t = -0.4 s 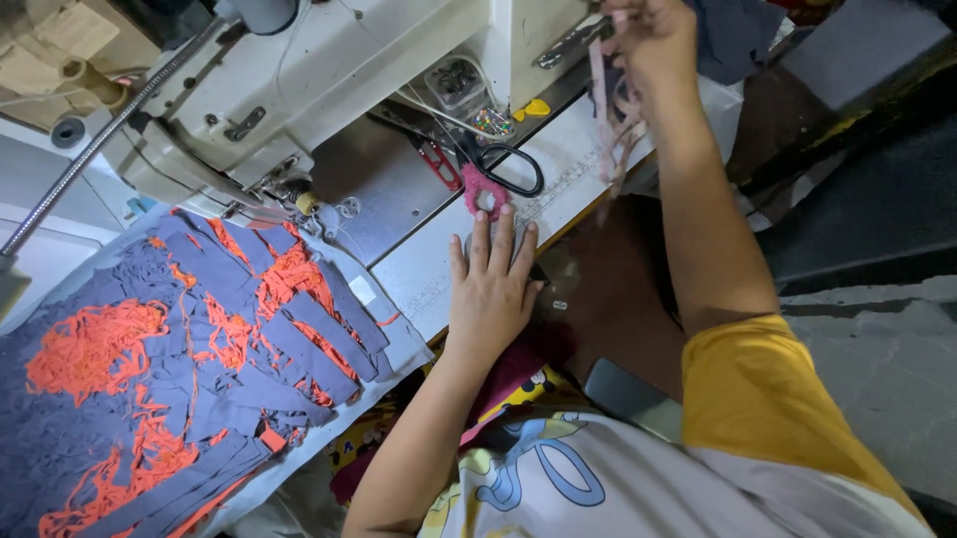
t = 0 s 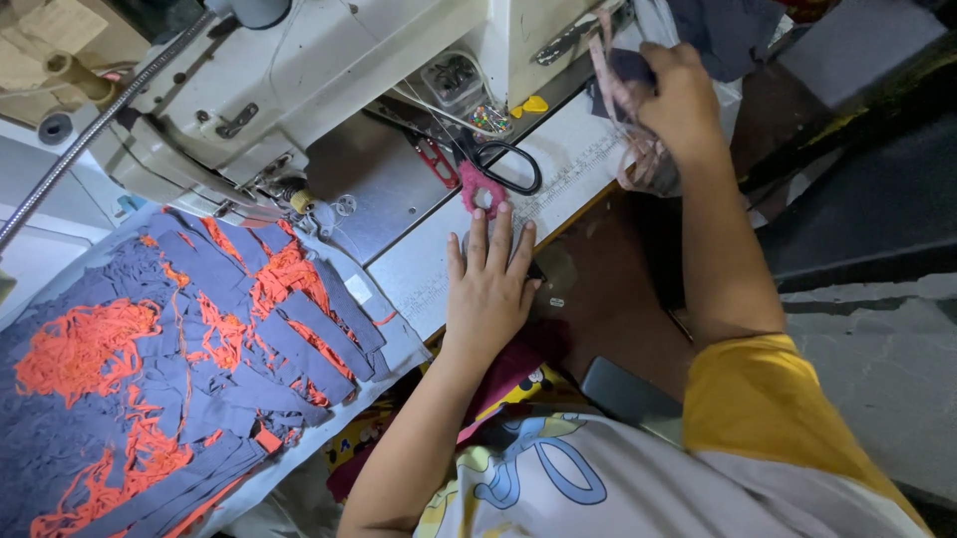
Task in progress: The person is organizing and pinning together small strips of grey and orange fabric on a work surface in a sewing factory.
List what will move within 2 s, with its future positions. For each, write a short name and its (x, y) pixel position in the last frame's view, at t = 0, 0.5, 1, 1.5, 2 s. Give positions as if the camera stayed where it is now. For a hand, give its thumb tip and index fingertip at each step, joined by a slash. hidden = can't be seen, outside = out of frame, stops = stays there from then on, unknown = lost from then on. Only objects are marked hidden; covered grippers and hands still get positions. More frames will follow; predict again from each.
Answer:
dark grey fabric piece: (624, 81) (721, 29) (687, 30) hidden hidden
left hand: (535, 282)/(531, 225) (535, 284)/(531, 225) (530, 280)/(528, 222) (541, 303)/(531, 255) (284, 439)/(231, 416)
right hand: (635, 87)/(641, 48) (704, 36)/(716, 15) (694, 17)/outside (494, 193)/(488, 170) (422, 298)/(406, 285)

